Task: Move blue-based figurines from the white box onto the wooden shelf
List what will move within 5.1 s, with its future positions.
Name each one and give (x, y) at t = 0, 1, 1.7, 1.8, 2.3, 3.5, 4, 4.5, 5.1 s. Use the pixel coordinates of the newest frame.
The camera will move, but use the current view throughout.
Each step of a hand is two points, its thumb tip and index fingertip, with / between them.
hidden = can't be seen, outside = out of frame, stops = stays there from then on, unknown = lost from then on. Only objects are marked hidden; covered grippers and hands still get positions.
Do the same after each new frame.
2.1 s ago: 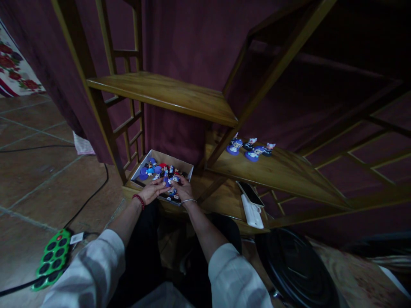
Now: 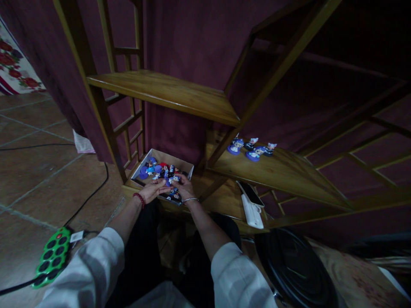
right hand: (172, 181)/(174, 175) (171, 183)/(172, 178) (170, 184)/(166, 180) (170, 184)/(166, 179) (172, 184)/(169, 179) stops

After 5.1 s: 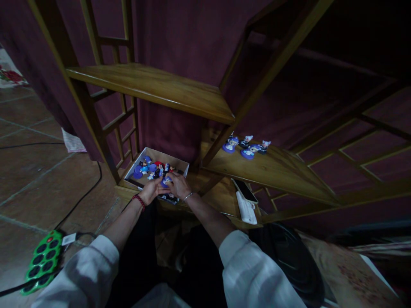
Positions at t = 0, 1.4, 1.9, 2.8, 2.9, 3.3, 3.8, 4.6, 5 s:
right hand: (167, 182)/(164, 179) (167, 178)/(166, 172) (167, 179)/(166, 172) (169, 179)/(168, 172) (169, 179)/(168, 172) (169, 179)/(168, 172) (170, 181)/(169, 175) stops

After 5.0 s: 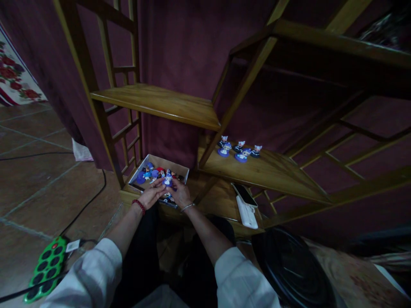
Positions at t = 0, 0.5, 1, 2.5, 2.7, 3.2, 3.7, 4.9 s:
white figurine with blue base: (168, 181) (167, 184) (171, 189) (239, 198) (252, 196) (285, 187) (292, 179) (275, 163)
left hand: (166, 187)/(166, 180) (165, 190)/(164, 182) (169, 195)/(168, 186) (228, 206)/(227, 194) (240, 204)/(239, 191) (271, 194)/(268, 184) (273, 186)/(277, 177) (274, 181)/(269, 169)
right hand: (168, 188)/(168, 181) (167, 192)/(167, 184) (171, 196)/(171, 188) (231, 208)/(229, 198) (243, 206)/(240, 195) (270, 199)/(265, 188) (279, 189)/(275, 180) (267, 171)/(268, 165)

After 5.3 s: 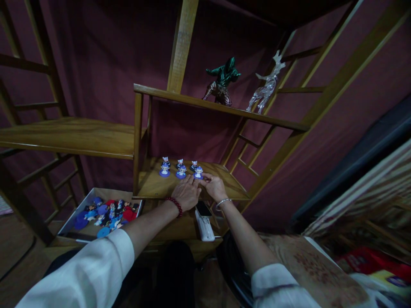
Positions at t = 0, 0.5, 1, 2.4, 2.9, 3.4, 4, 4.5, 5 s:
right hand: (198, 180)/(200, 175) (198, 180)/(200, 175) (198, 180)/(199, 175) (195, 169)/(194, 162) (193, 167)/(193, 164) (197, 166)/(197, 164) (198, 166)/(197, 164) (198, 167)/(197, 165) (204, 171)/(204, 167)

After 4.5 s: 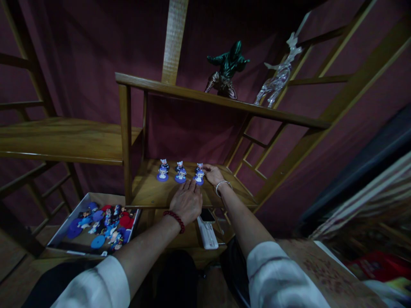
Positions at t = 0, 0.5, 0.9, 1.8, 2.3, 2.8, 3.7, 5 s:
left hand: (202, 195)/(199, 185) (201, 195)/(199, 186) (195, 191)/(199, 185) (182, 167)/(184, 161) (183, 167)/(183, 166) (189, 169)/(189, 164) (180, 161)/(181, 157) (171, 163)/(171, 158)
right hand: (198, 169)/(197, 166) (206, 174)/(206, 170) (207, 183)/(205, 173) (201, 184)/(202, 173) (201, 184)/(202, 174) stops

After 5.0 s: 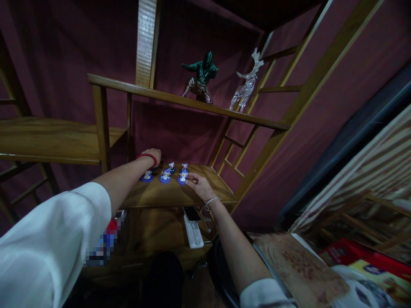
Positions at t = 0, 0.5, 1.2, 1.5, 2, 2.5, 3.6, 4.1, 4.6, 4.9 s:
left hand: (156, 163)/(157, 158) (159, 164)/(160, 160) (158, 166)/(160, 163) (157, 167)/(159, 163) (159, 158)/(159, 155) (167, 181)/(173, 180) (148, 187)/(151, 182) stops

